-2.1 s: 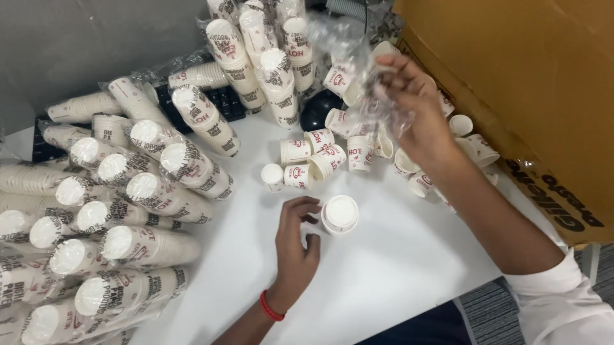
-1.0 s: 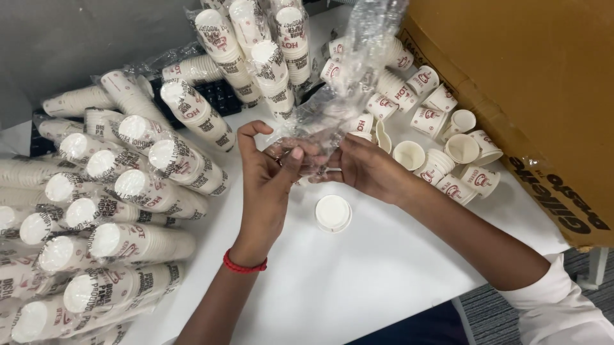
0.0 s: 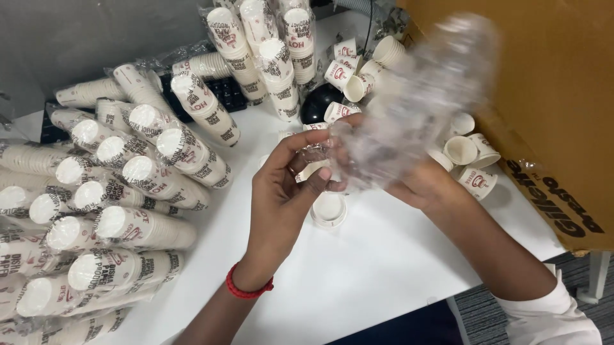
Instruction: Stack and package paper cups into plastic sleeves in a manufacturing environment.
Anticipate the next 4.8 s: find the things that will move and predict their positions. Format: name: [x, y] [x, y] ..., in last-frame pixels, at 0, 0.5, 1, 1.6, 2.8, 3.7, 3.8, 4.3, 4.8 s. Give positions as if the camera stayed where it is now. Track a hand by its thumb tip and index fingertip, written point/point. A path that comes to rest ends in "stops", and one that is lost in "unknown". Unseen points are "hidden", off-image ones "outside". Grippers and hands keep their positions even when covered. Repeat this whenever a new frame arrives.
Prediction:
clear printed plastic sleeve: [413, 110] [337, 232] [358, 173] [309, 200] [299, 238] [352, 243] [362, 257] [347, 269] [340, 264]
tall stack of paper cups: [329, 209] [329, 209] [329, 209] [329, 209] [314, 241] [345, 256] [354, 262] [340, 278] [325, 270]
left hand: [328, 171]/[327, 136] [313, 233]/[326, 193] [313, 225]/[311, 196] [313, 225]/[309, 203] [346, 269]/[343, 244] [346, 308]/[325, 321] [335, 309]/[322, 315] [332, 305]/[316, 325] [327, 279]/[316, 295]
right hand: [366, 152]/[343, 129] [372, 213]/[355, 196] [361, 218]/[352, 204] [359, 213]/[345, 195] [365, 248]/[360, 229] [353, 321]/[363, 300] [346, 329]/[361, 307] [370, 275]/[388, 277] [364, 284]/[378, 265]

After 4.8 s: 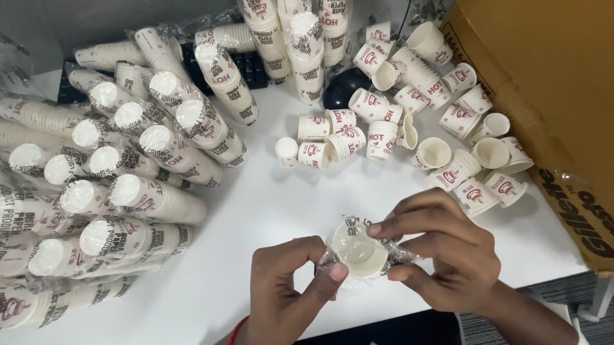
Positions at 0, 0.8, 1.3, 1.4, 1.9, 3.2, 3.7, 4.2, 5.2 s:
clear printed plastic sleeve: [359, 249] [352, 263] [341, 244] [342, 247] [340, 244] hidden outside [32, 328] hidden
tall stack of paper cups: [359, 249] [350, 264] [339, 244] [342, 249] [339, 243] hidden outside [32, 328] hidden
stack of white paper cups: [345, 144] [345, 144] [345, 144] [345, 144] [345, 144] [345, 144] [345, 144] [345, 144] [332, 172]
left hand: [343, 263]/[331, 278] [360, 275]/[342, 237] [348, 269]/[336, 249] [354, 277]/[339, 259] [348, 274]/[334, 284] unknown
right hand: [383, 272]/[399, 253] [368, 265]/[371, 248] [347, 278]/[352, 254] [345, 283]/[352, 258] [348, 282]/[355, 269] [326, 296]/[318, 267] [318, 320]/[308, 302] [318, 314]/[308, 295] [339, 190]/[336, 164]

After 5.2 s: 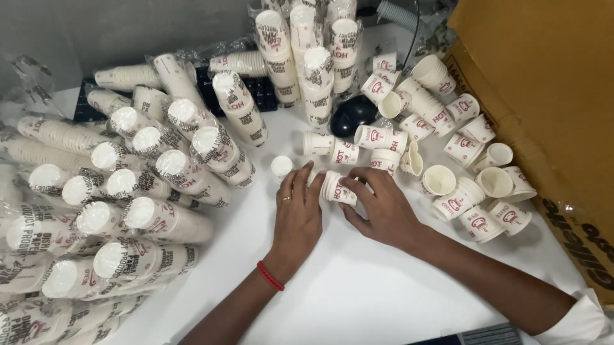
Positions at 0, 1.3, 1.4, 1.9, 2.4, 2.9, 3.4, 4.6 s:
stack of white paper cups: [340, 189] [346, 233] [346, 233] [346, 233] [346, 233] [338, 234] [344, 238] [348, 236]
long stack of HOT paper cups: [426, 105] [426, 105] [412, 106] [448, 92] [348, 197] [362, 211] [343, 233] hidden
short stack of paper cups: [434, 76] [434, 76] [434, 76] [434, 76] [434, 76] [434, 76] [434, 76] [385, 152]
left hand: [314, 201]/[320, 173] [333, 209]/[329, 195] [338, 214]/[335, 200] [343, 223]/[342, 208] [328, 220]/[315, 193] [357, 244]/[339, 200] [352, 258]/[346, 220] [358, 254]/[350, 224]
right hand: [347, 207]/[344, 181] [427, 136]/[429, 116] [424, 140]/[429, 121] [426, 122]/[465, 92] [358, 214]/[358, 180] [371, 234]/[398, 193] [352, 263]/[346, 232] [382, 164]/[392, 127]

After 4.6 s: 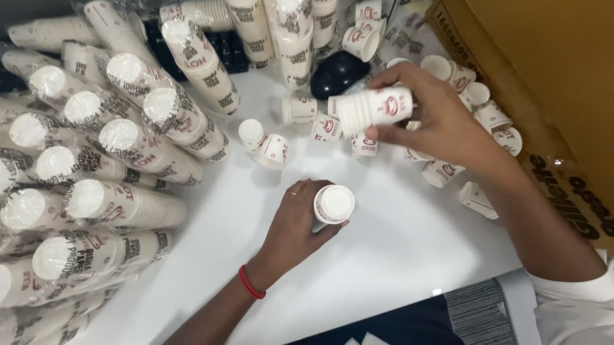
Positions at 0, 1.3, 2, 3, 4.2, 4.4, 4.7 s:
short stack of paper cups: [374, 109] [317, 147] [369, 188] [346, 209] hidden hidden hidden
white paper cup with red print: hidden hidden [285, 159] [294, 162] [302, 141] stops
white paper cup with red print: hidden hidden hidden hidden [365, 169] [346, 210] [348, 205]
right hand: [369, 125]/[380, 80] [324, 166]/[317, 130] [359, 213]/[336, 178] [307, 178]/[281, 149] [369, 189]/[367, 131] [346, 229]/[333, 195] [350, 221]/[329, 191]

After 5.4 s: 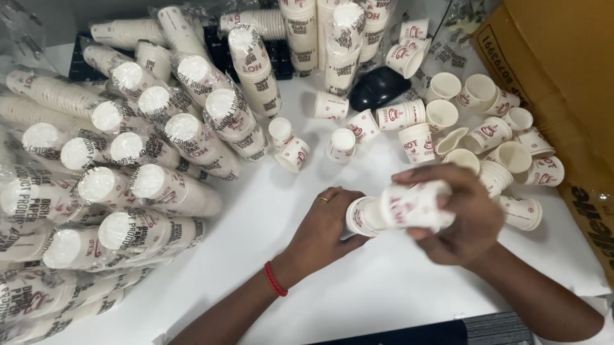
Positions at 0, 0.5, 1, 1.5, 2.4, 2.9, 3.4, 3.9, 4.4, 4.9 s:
stack of white paper cups: [365, 217] [372, 217] [371, 219] [372, 216] [372, 216] [377, 216] stops
white paper cup with red print: [416, 206] [373, 212] [377, 214] [375, 213] hidden hidden hidden hidden hidden hidden
white paper cup with red print: [363, 126] [363, 126] [363, 126] [366, 131] [377, 211] hidden hidden hidden hidden hidden
clear printed plastic sleeve: hidden hidden hidden hidden [452, 41] [464, 21] [468, 2] [348, 138] [334, 138] [327, 124]
left hand: [367, 240]/[363, 200] [371, 238]/[365, 199] [372, 239]/[366, 202] [371, 238]/[366, 200] [372, 237]/[365, 199] [377, 251]/[361, 175] [376, 254]/[358, 170] [335, 191]/[331, 157] [323, 190]/[332, 166] [334, 151]/[324, 147]
right hand: [390, 219]/[405, 183] [403, 199]/[392, 164] [400, 140]/[397, 129] [361, 148]/[364, 129] [438, 51]/[441, 40] [461, 18]/[463, 13] outside [371, 159]/[359, 120] [356, 173]/[355, 131] [349, 184]/[354, 142]

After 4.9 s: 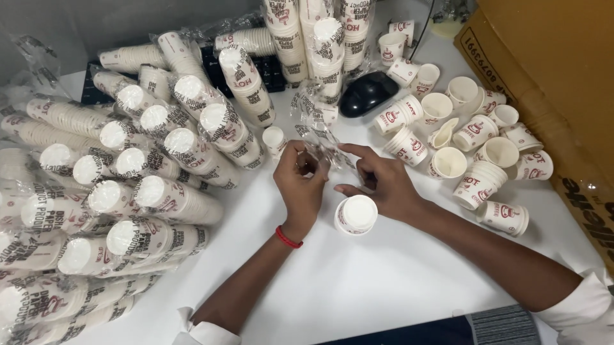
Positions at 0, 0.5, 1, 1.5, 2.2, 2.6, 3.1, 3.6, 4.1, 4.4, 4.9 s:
stack of white paper cups: [356, 216] [356, 216] [356, 216] [356, 216] [356, 216] [361, 214] [334, 200] [371, 209] [382, 225] [380, 232] [410, 188]
clear printed plastic sleeve: [317, 134] [327, 149] [319, 150] [309, 244] [371, 203] [367, 215] [327, 193] [367, 203] [378, 233] [373, 235] [405, 190]
left hand: [325, 159]/[315, 155] [318, 158]/[328, 155] [322, 161]/[328, 152] [325, 203]/[326, 176] [332, 219]/[330, 211] [333, 230]/[339, 212] [359, 252]/[348, 221] [378, 273]/[361, 258] [352, 254]/[338, 263] [380, 283]/[373, 265] [367, 247]/[383, 234]
right hand: [340, 189]/[342, 149] [373, 160]/[358, 143] [404, 135]/[370, 148] [389, 198]/[379, 188] [376, 220]/[368, 198] [374, 231]/[365, 216] [376, 234]/[361, 206] [392, 251]/[405, 240] [357, 293]/[375, 290] [399, 276]/[400, 259] [392, 230]/[394, 227]

